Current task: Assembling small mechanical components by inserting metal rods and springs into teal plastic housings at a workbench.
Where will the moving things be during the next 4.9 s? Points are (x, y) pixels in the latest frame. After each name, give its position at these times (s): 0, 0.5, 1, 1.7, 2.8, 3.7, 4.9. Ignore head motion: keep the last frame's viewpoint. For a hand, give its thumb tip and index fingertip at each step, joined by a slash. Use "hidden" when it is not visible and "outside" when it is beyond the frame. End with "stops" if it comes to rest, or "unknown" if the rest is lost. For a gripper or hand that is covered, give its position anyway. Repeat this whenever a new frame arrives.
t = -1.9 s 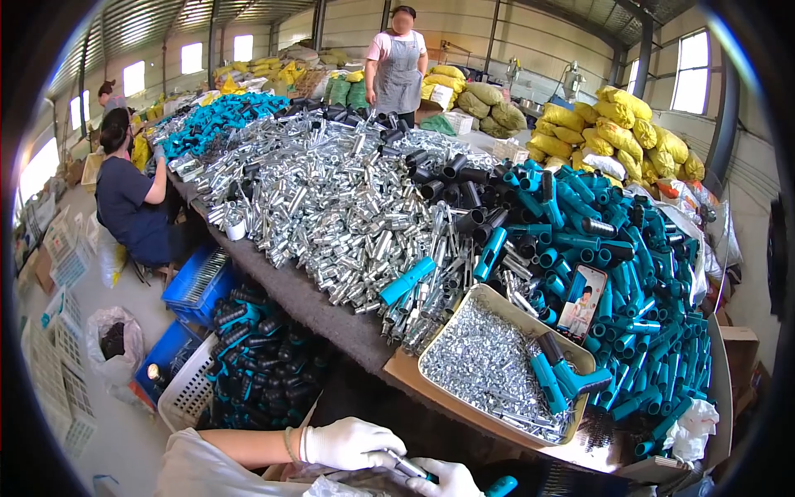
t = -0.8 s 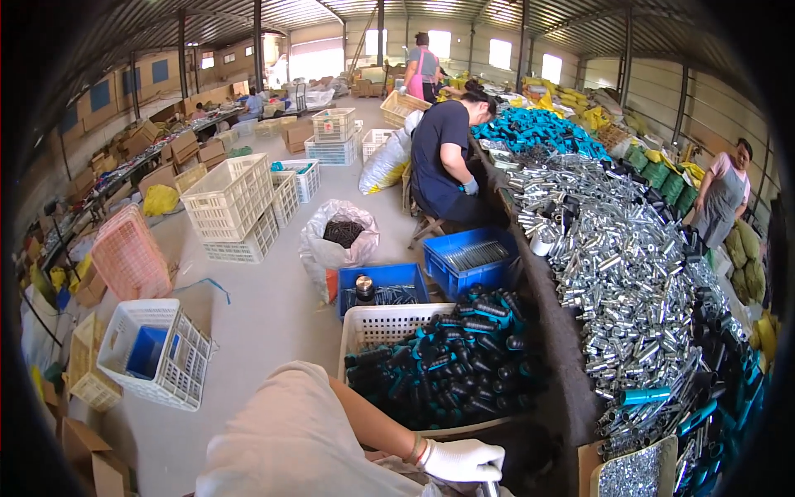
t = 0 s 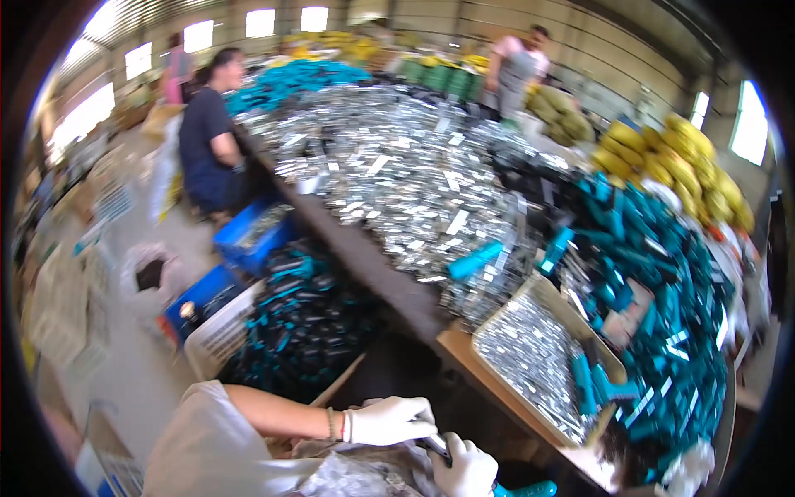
left hand: (433, 429)/(426, 426) (433, 463)/(454, 454) (415, 431)/(421, 414) (416, 440)/(425, 429) (406, 467)/(446, 428) (428, 454)/(435, 448) (426, 451)/(425, 442)
right hand: (433, 452)/(446, 439) (450, 477)/(445, 476) (427, 448)/(424, 441) (427, 447)/(425, 441) (566, 426)/(551, 436) (479, 385)/(467, 387) (433, 426)/(437, 419)

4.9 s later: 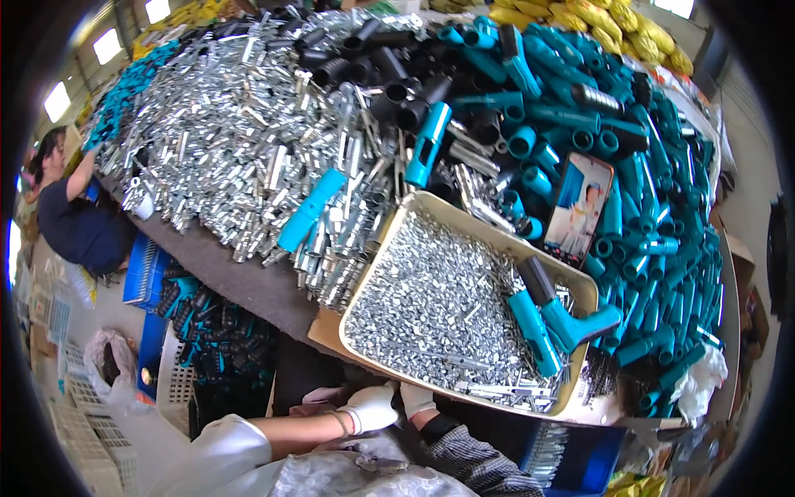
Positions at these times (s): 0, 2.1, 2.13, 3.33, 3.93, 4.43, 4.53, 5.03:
slotted metal tube: hidden hidden hidden hidden (286, 146) (257, 154) (281, 233) (350, 424)
coil spring: hidden hidden hidden hidden hidden (516, 211) (442, 327) hidden
left hand: (396, 406)/(393, 395) (224, 363)/(223, 363) (234, 361)/(234, 356) (309, 136)/(315, 130) (288, 157)/(285, 152) (278, 169)/(275, 150) (296, 253)/(296, 234) (351, 434)/(358, 411)
right hand: (394, 373)/(396, 362) (434, 443)/(423, 431) (450, 436)/(440, 424) (492, 210)/(504, 203) (509, 191)/(518, 187) (527, 226)/(508, 213) (445, 348)/(443, 325) (380, 410)/(383, 388)

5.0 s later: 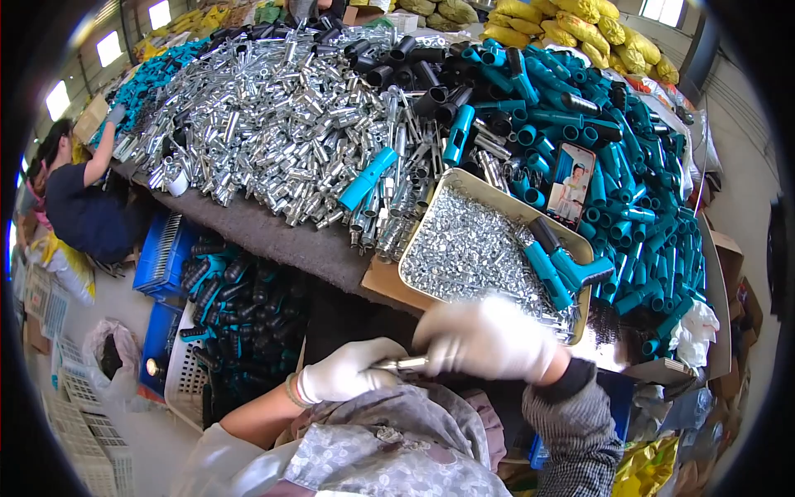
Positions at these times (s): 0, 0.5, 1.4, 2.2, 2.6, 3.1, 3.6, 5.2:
slotted metal tube: (400, 365) (392, 344) (438, 377) (437, 393) (428, 384) (416, 351) (437, 360) (429, 347)
coil spring: hidden hidden (452, 382) (471, 390) (463, 379) (448, 331) (476, 343) (461, 332)
metal plunger rod: hidden hidden hidden hidden hidden (513, 307) (447, 379) (441, 380)
left hand: (398, 380)/(401, 361) (400, 355)/(395, 333) (429, 359)/(425, 337) (437, 407)/(440, 383) (427, 400)/(427, 373) (417, 372)/(414, 341) (431, 377)/(432, 343) (421, 356)/(426, 342)
right hand: (435, 338)/(434, 320) (490, 229)/(494, 222) (479, 374)/(453, 378) (483, 357)/(478, 350) (486, 291)/(491, 284) (495, 312)/(504, 300) (448, 392)/(459, 376) (440, 397)/(447, 381)

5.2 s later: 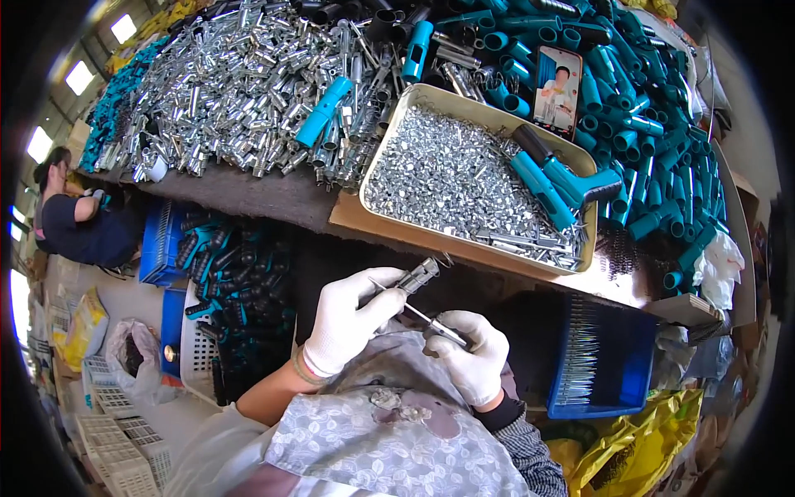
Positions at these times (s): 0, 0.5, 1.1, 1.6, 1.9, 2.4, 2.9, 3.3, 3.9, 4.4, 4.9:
slotted metal tube: (407, 283) (396, 307) (417, 337) (408, 335) (400, 334) (403, 329) (410, 324) (411, 326) (416, 318) (413, 315) (408, 315)
coil spring: (442, 262) (444, 292) (468, 332) (455, 332) (447, 331) (446, 322) (452, 316) (452, 325) (454, 315) stops
metal plunger rod: (429, 321) (530, 304) (480, 334) (464, 332) (453, 331) (453, 320) (466, 314) (470, 325) (468, 313) stops
left hand: (397, 294)/(405, 278) (397, 328)/(396, 294) (416, 351)/(424, 324) (403, 348)/(412, 320) (399, 348)/(407, 323) (402, 346)/(408, 319) (404, 345)/(406, 313) (398, 344)/(405, 316) (402, 335)/(410, 307) (403, 330)/(410, 303) (402, 326)/(408, 301)
right hand: (429, 341)/(436, 322) (546, 313)/(547, 306) (487, 341)/(488, 330) (451, 343)/(462, 321) (444, 345)/(452, 321) (444, 333)/(454, 313) (469, 319)/(450, 293) (487, 339)/(461, 312) (484, 318)/(464, 292) (507, 309)/(489, 292) (485, 310)/(475, 294)

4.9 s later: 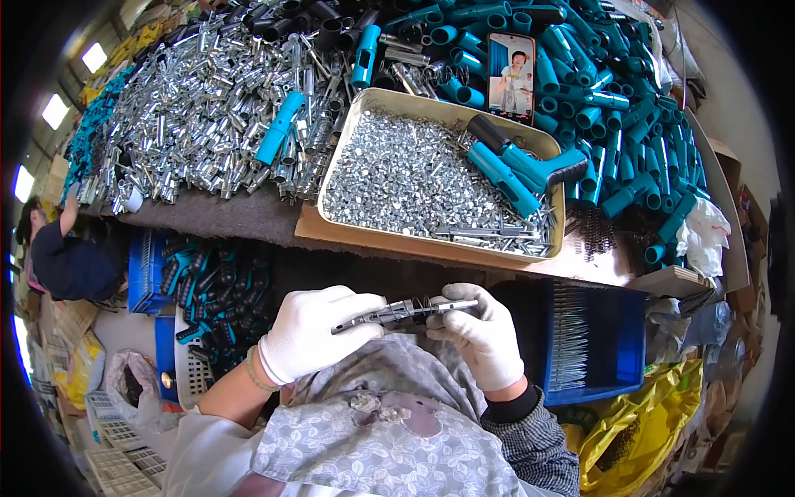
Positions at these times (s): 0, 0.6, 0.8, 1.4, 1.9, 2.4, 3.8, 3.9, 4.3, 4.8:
slotted metal tube: (378, 318) (376, 327) (375, 326) (372, 325) (373, 323) (375, 327) (391, 321) (392, 320) (386, 317) (374, 299)
coil spring: (421, 308) (423, 318) (424, 317) (422, 316) (425, 314) (428, 319) (435, 310) (437, 309) (430, 302) (422, 279)
teal slotted plastic housing: (503, 179) (503, 179) (503, 179) (503, 179) (503, 179) (503, 179) (503, 179) (503, 179) (500, 178) (499, 262)
left hand: (373, 330)/(376, 304) (374, 342)/(377, 315) (374, 342)/(376, 314) (370, 341)/(372, 313) (370, 339)/(372, 310) (376, 342)/(379, 314) (390, 336)/(387, 308) (391, 335)/(390, 308) (388, 332)/(382, 304) (377, 316)/(372, 287)
right hand: (454, 306)/(445, 291) (445, 318)/(444, 303) (445, 325)/(443, 305) (445, 326)/(442, 306) (440, 323)/(443, 305) (447, 325)/(450, 312) (442, 340)/(427, 313) (442, 342)/(427, 315) (517, 207)/(528, 183) (529, 287)/(535, 255)

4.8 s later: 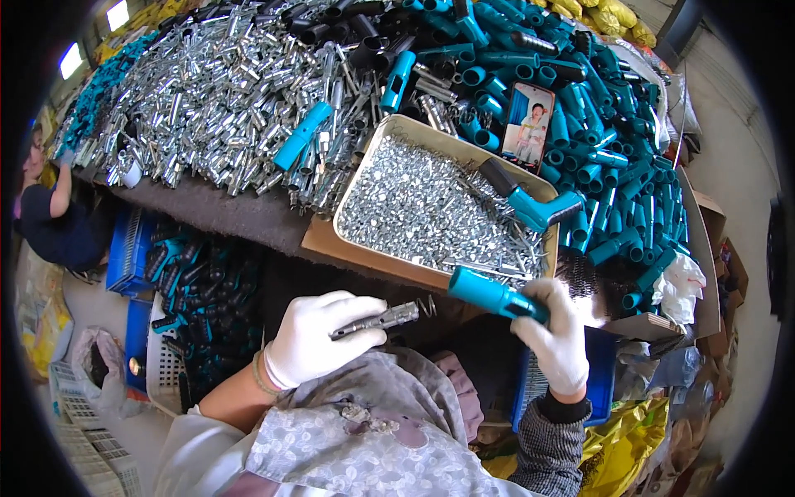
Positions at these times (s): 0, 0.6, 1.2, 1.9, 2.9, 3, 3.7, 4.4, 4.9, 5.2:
slotted metal tube: (379, 321) (378, 350) hidden hidden hidden hidden hidden hidden hidden hidden
teal slotted plastic housing: (497, 298) (450, 347) (415, 378) (422, 346) (408, 345) (408, 344) (402, 361) (399, 334) (399, 344) (404, 348)
left hand: (379, 337)/(378, 309) (389, 367)/(395, 331) (391, 397)/(405, 357) (412, 367)/(421, 327) (396, 359)/(402, 333) (394, 360)/(400, 334) (395, 378)/(397, 351) (382, 354)/(395, 320) (386, 365)/(392, 326) (383, 362)/(403, 305)
right hand: (520, 323)/(529, 295) (473, 362)/(474, 328) (420, 383)/(417, 347) (457, 209)/(451, 206) (444, 331)/(441, 322) (444, 331)/(442, 322) (417, 362)/(422, 347) (440, 274)/(445, 256) (468, 237)/(468, 231) (407, 319)/(413, 309)

